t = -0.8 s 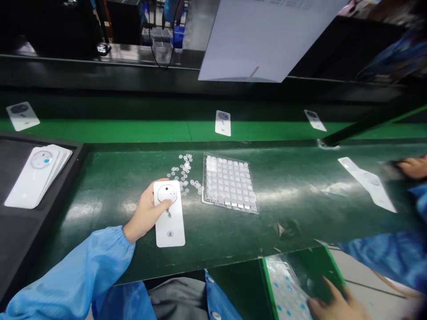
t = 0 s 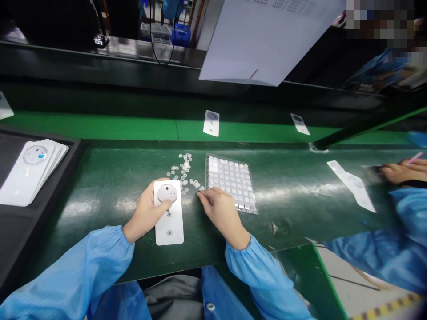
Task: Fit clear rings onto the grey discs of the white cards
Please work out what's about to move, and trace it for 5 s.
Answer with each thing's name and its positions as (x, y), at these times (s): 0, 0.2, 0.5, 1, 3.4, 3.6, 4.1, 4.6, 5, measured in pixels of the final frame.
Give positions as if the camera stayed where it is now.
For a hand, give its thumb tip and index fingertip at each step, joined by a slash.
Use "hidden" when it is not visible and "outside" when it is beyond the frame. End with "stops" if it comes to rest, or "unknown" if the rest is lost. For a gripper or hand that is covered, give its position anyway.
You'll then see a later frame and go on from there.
white card with grey disc: (169, 212) (168, 215) (170, 213) (172, 218) (107, 119) stops
white card with grey disc: (211, 123) (211, 123) (211, 123) (211, 123) (169, 115) (193, 164) (177, 213) (169, 214) (170, 223)
small clear ring: (199, 189) (202, 191) (187, 200) (183, 206) hidden hidden hidden hidden hidden
left hand: (173, 199)/(168, 181) (173, 201)/(164, 174) (183, 208)/(181, 192) (183, 208)/(189, 201) (184, 116)/(175, 110) (194, 164)/(189, 154) (177, 189)/(171, 184) (174, 194)/(168, 186) (179, 201)/(176, 192)
right hand: (199, 192)/(198, 198) (202, 190)/(201, 196) (191, 198)/(195, 213) (183, 205)/(183, 210) (207, 196)/(187, 205) (206, 199)/(191, 193) (177, 219)/(179, 236) (174, 222)/(171, 233) (186, 206)/(177, 200)

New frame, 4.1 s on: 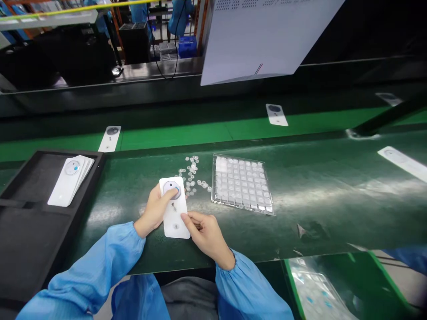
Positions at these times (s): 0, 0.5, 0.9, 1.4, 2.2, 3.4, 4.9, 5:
white card with grey disc: (175, 207) (170, 209) (172, 217) (173, 218) (175, 219) (173, 212) (176, 207) (174, 207)
left hand: (180, 189)/(177, 185) (178, 193)/(173, 187) (183, 200)/(181, 192) (175, 195)/(185, 190) (178, 196)/(186, 191) (169, 187)/(173, 182) (169, 184)/(171, 178) (170, 184)/(172, 178)
right hand: (181, 216)/(186, 233) (180, 220)/(179, 231) (189, 204)/(181, 199) (186, 200)/(182, 200) (190, 202)/(186, 201) (246, 209)/(237, 206) (337, 275)/(335, 282) (336, 269)/(330, 272)

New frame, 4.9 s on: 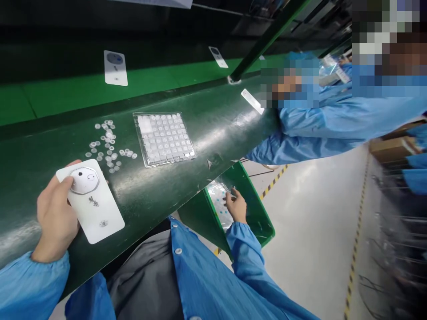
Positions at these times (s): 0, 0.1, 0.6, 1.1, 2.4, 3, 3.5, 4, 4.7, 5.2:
white card with grey disc: (91, 201) (88, 203) (76, 210) (57, 216) (43, 224) (49, 222) (57, 223) outside hidden hidden
white card with grey disc: (115, 68) (115, 68) (115, 68) (115, 68) (115, 68) (115, 68) (115, 68) (115, 68) outside (78, 210)
small clear ring: hidden hidden (132, 161) (117, 174) (99, 188) (95, 190) hidden hidden hidden hidden
left hand: (72, 177)/(77, 166) (72, 176)/(77, 165) (71, 180)/(82, 169) (86, 185)/(91, 172) (106, 194)/(79, 164) (96, 195)/(65, 162) (97, 189)/(92, 168) unknown
right hand: (225, 185)/(225, 189) (225, 182)/(223, 185) (133, 161)/(134, 162) (115, 171)/(121, 178) (98, 187)/(106, 193) (89, 192)/(106, 181) (89, 194)/(99, 201) (102, 183)/(105, 196) (102, 177)/(101, 186) (88, 210)/(94, 218)

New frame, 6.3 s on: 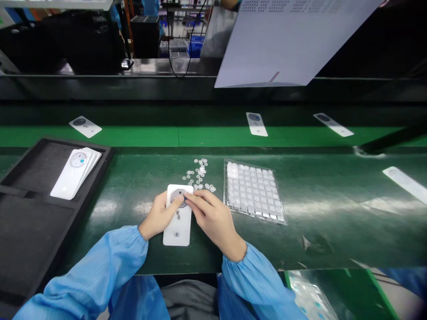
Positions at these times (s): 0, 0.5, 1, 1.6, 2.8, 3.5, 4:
small clear ring: hidden hidden hidden hidden (196, 213) (196, 214) (191, 205)
left hand: (186, 197)/(187, 196) (185, 195)/(188, 194) (184, 191)/(186, 192) (189, 192)/(183, 191) (196, 215)/(199, 213) (197, 217)/(200, 211) (192, 211)/(179, 178)
right hand: (191, 201)/(183, 196) (201, 197)/(199, 200) unknown

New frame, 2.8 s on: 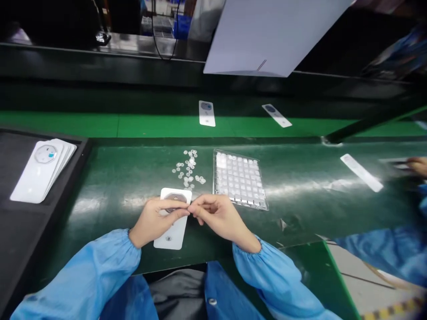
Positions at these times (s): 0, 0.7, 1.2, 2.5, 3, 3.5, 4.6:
white card with grey disc: (173, 219) (175, 218) (174, 217) (172, 214) (139, 172) (93, 113) (93, 113)
white card with grey disc: (207, 113) (207, 113) (207, 113) (207, 113) (207, 113) hidden (173, 216)
small clear ring: (189, 208) (189, 209) (183, 201) hidden hidden hidden hidden
left hand: (189, 210)/(192, 208) (190, 212)/(193, 206) (184, 206)/(170, 171) (182, 199)/(174, 178) unknown
right hand: (188, 209)/(191, 213) (189, 208)/(191, 217) (185, 202)/(184, 207) (188, 199)/(183, 207) (196, 195)/(184, 205) (204, 189)/(190, 200) (189, 200)/(183, 193)

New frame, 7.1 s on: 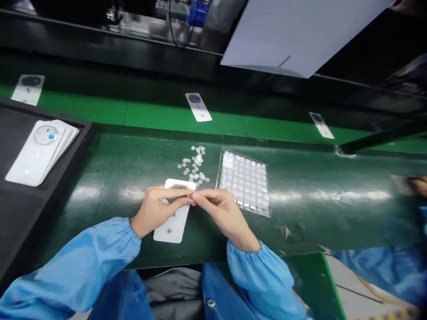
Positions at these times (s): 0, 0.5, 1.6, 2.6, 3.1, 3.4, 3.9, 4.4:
white card with grey disc: (174, 211) (173, 210) (175, 207) (178, 211) (144, 129) (115, 108) (78, 81) (78, 81)
white card with grey disc: (198, 107) (198, 107) (198, 107) (198, 107) (198, 107) (198, 107) (176, 70) (213, 207)
left hand: (192, 200)/(195, 193) (192, 204)/(191, 197) (185, 201)/(183, 171) (187, 194)/(172, 164) (156, 128)/(142, 115) unknown
right hand: (192, 195)/(188, 203) (190, 199)/(189, 206) (188, 194)/(188, 203) (185, 193)/(186, 195) (204, 200)/(189, 207) (201, 199)/(185, 207) (207, 194)/(187, 204) (200, 206)/(186, 210)

